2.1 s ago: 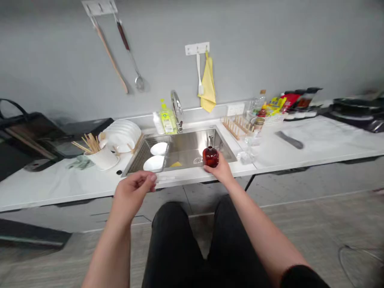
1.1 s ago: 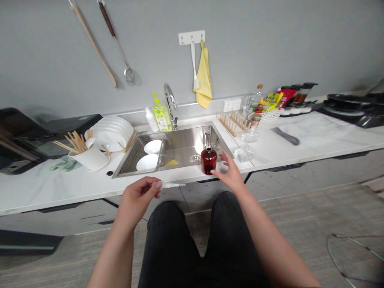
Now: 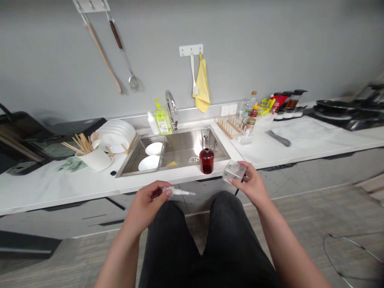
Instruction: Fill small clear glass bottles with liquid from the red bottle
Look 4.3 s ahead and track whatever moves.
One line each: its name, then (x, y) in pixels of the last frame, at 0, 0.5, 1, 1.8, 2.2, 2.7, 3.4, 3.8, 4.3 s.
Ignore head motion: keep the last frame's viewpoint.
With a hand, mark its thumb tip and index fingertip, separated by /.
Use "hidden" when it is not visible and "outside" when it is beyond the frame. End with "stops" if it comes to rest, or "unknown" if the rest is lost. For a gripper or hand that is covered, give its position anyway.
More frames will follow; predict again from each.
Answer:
small square clear bottle: (235, 172) (209, 202) (201, 206) (201, 214) (200, 214) (201, 215) (200, 216) (201, 212) (199, 212)
white pump top with tube: (171, 190) (182, 191) (187, 193) (193, 208) (192, 208) (194, 213) (192, 212) (194, 205) (195, 205)
left hand: (172, 190)/(171, 189) (186, 191)/(184, 189) (192, 197)/(191, 196) (199, 215)/(198, 210) (203, 217)/(199, 198) (192, 217)/(204, 209) (194, 214)/(200, 203) (195, 211)/(201, 191) (198, 211)/(196, 198)
right hand: (228, 178)/(236, 164) (207, 213)/(209, 189) (202, 220)/(201, 193) (197, 227)/(196, 200) (197, 228)/(196, 199) (197, 228)/(196, 201) (196, 228)/(195, 201) (196, 226)/(197, 198) (197, 226)/(198, 198)

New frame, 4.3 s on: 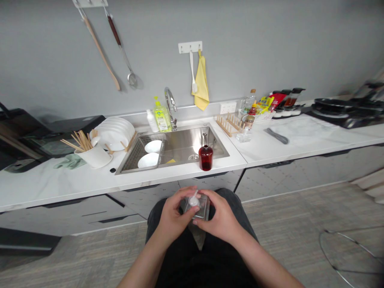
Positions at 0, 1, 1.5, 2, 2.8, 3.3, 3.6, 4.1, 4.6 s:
small square clear bottle: (198, 207) (252, 158) (247, 141) stops
white pump top with tube: (194, 200) (254, 155) (243, 139) stops
small black bottle cap: (113, 170) (113, 170) (113, 170) (113, 170) (113, 170) (113, 170) (111, 169) (111, 170) (172, 155)
left hand: (197, 206)/(195, 193) (176, 159)/(172, 153) (177, 160)/(173, 155) (177, 160)/(173, 157) (175, 160)/(173, 157) (111, 169)/(104, 165) (118, 170)/(110, 166) (118, 169)/(114, 168) (174, 158)/(171, 154)
right hand: (196, 220)/(197, 193) (246, 161)/(258, 154) (244, 145)/(257, 139) (246, 147)/(263, 142) (192, 166)/(196, 151) stops

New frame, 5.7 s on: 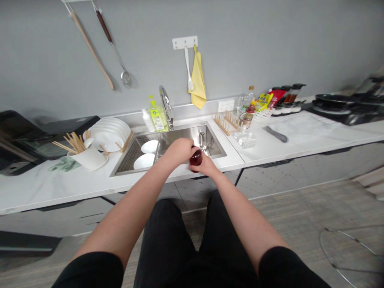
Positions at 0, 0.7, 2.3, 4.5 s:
red bottle: (196, 158) (196, 160) (270, 140) hidden
small black bottle cap: (193, 147) hidden (277, 130) hidden
left hand: (196, 147)/(193, 150) (197, 150)/(198, 146) (167, 162)/(165, 160) (166, 163)/(165, 160)
right hand: (189, 168)/(193, 154) (189, 168)/(193, 154) (260, 142)/(272, 139) unknown

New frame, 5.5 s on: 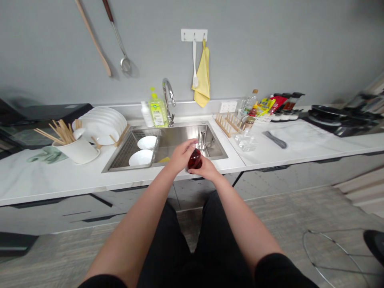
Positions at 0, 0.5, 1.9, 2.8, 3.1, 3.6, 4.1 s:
small black bottle cap: hidden hidden (191, 151) (165, 148) (145, 153) (118, 161) (96, 168)
left hand: (192, 146)/(196, 145) (196, 149)/(200, 149) (198, 150)/(197, 150) (169, 145)/(172, 145) (133, 156)/(134, 155) (93, 169)/(94, 167) (102, 169)/(91, 162)

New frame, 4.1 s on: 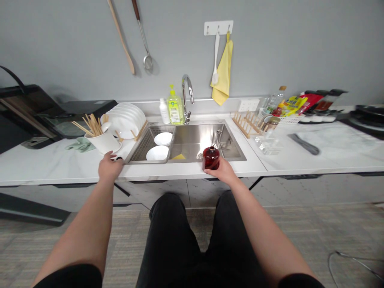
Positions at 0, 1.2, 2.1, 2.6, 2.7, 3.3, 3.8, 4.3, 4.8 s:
small square clear bottle: (269, 147) (269, 147) (270, 149) (265, 167) (257, 176) (209, 210) (212, 210) (211, 213) (211, 213)
white pump top with tube: (261, 146) (261, 146) (261, 146) (266, 160) (259, 166) (206, 197) (208, 196) (207, 202) (207, 202)
left hand: (123, 160)/(114, 153) (185, 157)/(183, 150) (184, 156)/(183, 150) (180, 155)/(179, 151) (189, 163)/(190, 160) (217, 211)/(209, 201) (223, 217)/(210, 193) (220, 218)/(213, 184) (214, 215)/(218, 188)
right hand: (204, 170)/(209, 161) (206, 174)/(215, 149) (264, 147)/(282, 145) (255, 169)/(267, 160) (248, 182)/(258, 167) (202, 228)/(207, 192) (202, 231)/(209, 193) stops

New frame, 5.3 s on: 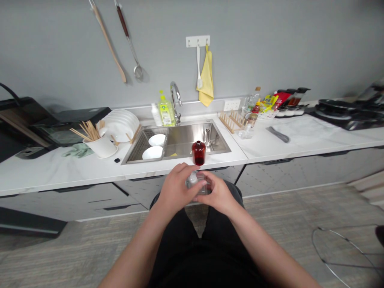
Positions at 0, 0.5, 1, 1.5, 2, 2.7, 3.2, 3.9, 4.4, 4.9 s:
small square clear bottle: (198, 184) (198, 184) (199, 185) (201, 183) (199, 181) (195, 176) (197, 171) (199, 171) (198, 176) (195, 182)
white pump top with tube: (193, 178) (191, 171) (193, 168) (193, 163) (187, 161) (125, 163) (105, 162) (107, 159) (112, 156) (112, 156)
left hand: (201, 182)/(200, 169) (199, 173)/(193, 164) (201, 171)/(198, 163) (199, 166)/(198, 155) (193, 164)/(191, 155) (127, 163)/(122, 165) (107, 161)/(103, 165) (112, 159)/(106, 161) (167, 177)/(163, 167) (199, 192)/(192, 173)
right hand: (192, 198)/(195, 176) (192, 197)/(197, 175) (193, 196)/(199, 174) (195, 193)/(199, 172) (194, 192)/(199, 172) (191, 185)/(195, 168) (194, 179)/(197, 165) (195, 180)/(199, 165) (195, 185)/(199, 168) (192, 193)/(194, 171)

